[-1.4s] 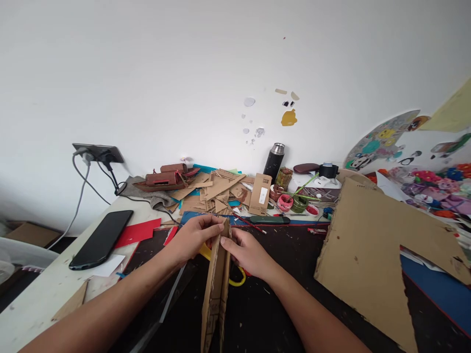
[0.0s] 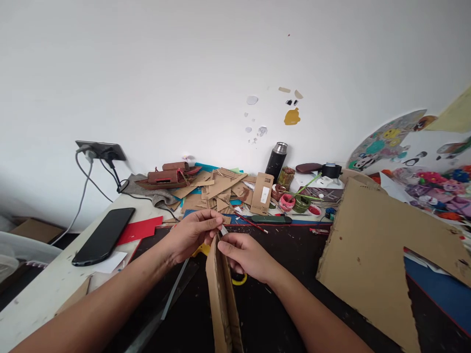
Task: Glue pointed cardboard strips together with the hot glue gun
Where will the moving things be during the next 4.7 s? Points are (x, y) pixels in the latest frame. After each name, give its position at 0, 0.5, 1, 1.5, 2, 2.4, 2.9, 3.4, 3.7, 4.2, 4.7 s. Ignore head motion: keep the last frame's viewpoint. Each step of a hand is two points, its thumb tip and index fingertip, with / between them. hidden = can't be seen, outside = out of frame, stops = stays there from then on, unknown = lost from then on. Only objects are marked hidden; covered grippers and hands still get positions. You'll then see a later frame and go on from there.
pointed cardboard strip assembly: (222, 290) (232, 273) (235, 252) (230, 238) (225, 244) (222, 252) (220, 262) (219, 264) (218, 265) (218, 264) (189, 224)
left hand: (227, 219)/(223, 222) (228, 221)/(237, 238) (242, 247)/(243, 239) (240, 236)/(240, 229) (233, 220)/(231, 223) (231, 214)/(233, 215) (237, 221)/(241, 221) (235, 225)/(240, 220) (237, 226)/(241, 224) (237, 225)/(238, 226) (196, 183)/(200, 184)
right hand: (217, 241)/(217, 253) (242, 215)/(232, 225) (243, 213)/(235, 222) (249, 209)/(245, 228) (249, 211)/(243, 228) (245, 215)/(240, 232) (244, 217)/(239, 236) (240, 219)/(237, 238) (240, 220)/(236, 239) (240, 220)/(236, 239) (218, 239)/(220, 238)

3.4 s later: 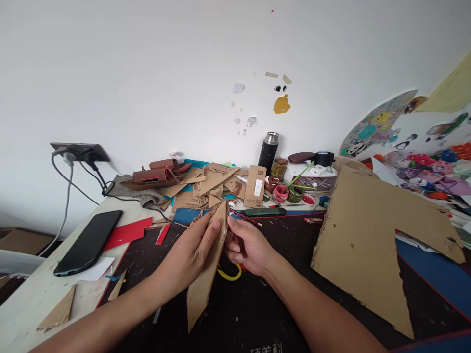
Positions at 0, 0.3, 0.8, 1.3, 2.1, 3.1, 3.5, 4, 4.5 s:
pointed cardboard strip assembly: (208, 264) (208, 265) (207, 263) (176, 224) (166, 227) (168, 227) (177, 230) (178, 230) (178, 241)
yellow hot glue gun: (196, 250) (196, 250) (196, 250) (196, 250) (202, 234) (233, 199) (235, 202) (242, 205) (239, 208)
left hand: (224, 222)/(230, 215) (225, 223)/(231, 220) (225, 221)/(229, 222) (180, 180)/(187, 181) (169, 179)/(176, 187) (187, 190)/(185, 199) (195, 196)/(194, 204) (198, 198)/(196, 203) (203, 204)/(201, 207)
right hand: (229, 215)/(228, 234) (229, 216)/(227, 236) (228, 216)/(228, 235) (208, 237)/(211, 236) (204, 244)/(203, 230) (246, 204)/(243, 205) (251, 201)/(247, 225) (244, 204)/(230, 213) (237, 207)/(227, 219)

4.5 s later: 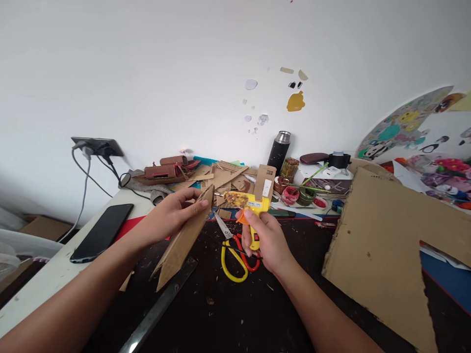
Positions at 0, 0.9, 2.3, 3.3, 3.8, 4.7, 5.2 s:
yellow hot glue gun: (249, 208) (245, 212) (239, 218) (240, 217) stops
right hand: (247, 207)/(235, 218) (236, 219)/(248, 241) (232, 226)/(238, 239) (234, 225)/(240, 238) (234, 225)/(240, 238) (235, 224)/(239, 235) (237, 223)/(242, 236)

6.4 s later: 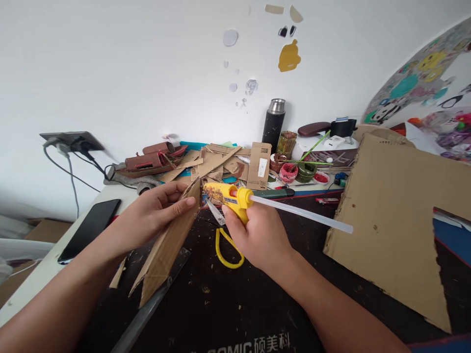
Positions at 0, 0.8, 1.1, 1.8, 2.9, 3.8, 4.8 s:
pointed cardboard strip assembly: (169, 240) (169, 238) (168, 238) (168, 236) hidden (169, 230) (139, 216)
yellow hot glue gun: (231, 198) (230, 200) (229, 200) (227, 201) (226, 203) (226, 203) (188, 243)
right hand: (226, 207)/(241, 227) (225, 209)/(238, 228) (223, 210)/(236, 229) (221, 212)/(234, 229) (220, 213)/(230, 226) (220, 213)/(234, 229) (193, 250)/(198, 240)

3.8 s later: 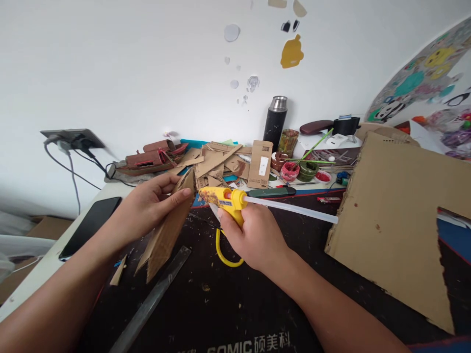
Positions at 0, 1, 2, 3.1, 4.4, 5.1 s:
pointed cardboard strip assembly: (169, 227) (138, 213) (180, 253) (182, 255) stops
yellow hot glue gun: (227, 201) (188, 241) (199, 260) stops
left hand: (195, 189)/(190, 190) (156, 168)/(163, 171) (197, 200)/(210, 194) (206, 204)/(220, 189) (206, 208)/(220, 188) (208, 207)/(221, 186)
right hand: (221, 211)/(235, 227) (193, 248)/(198, 238) (211, 205)/(214, 224) (211, 210)/(211, 221) stops

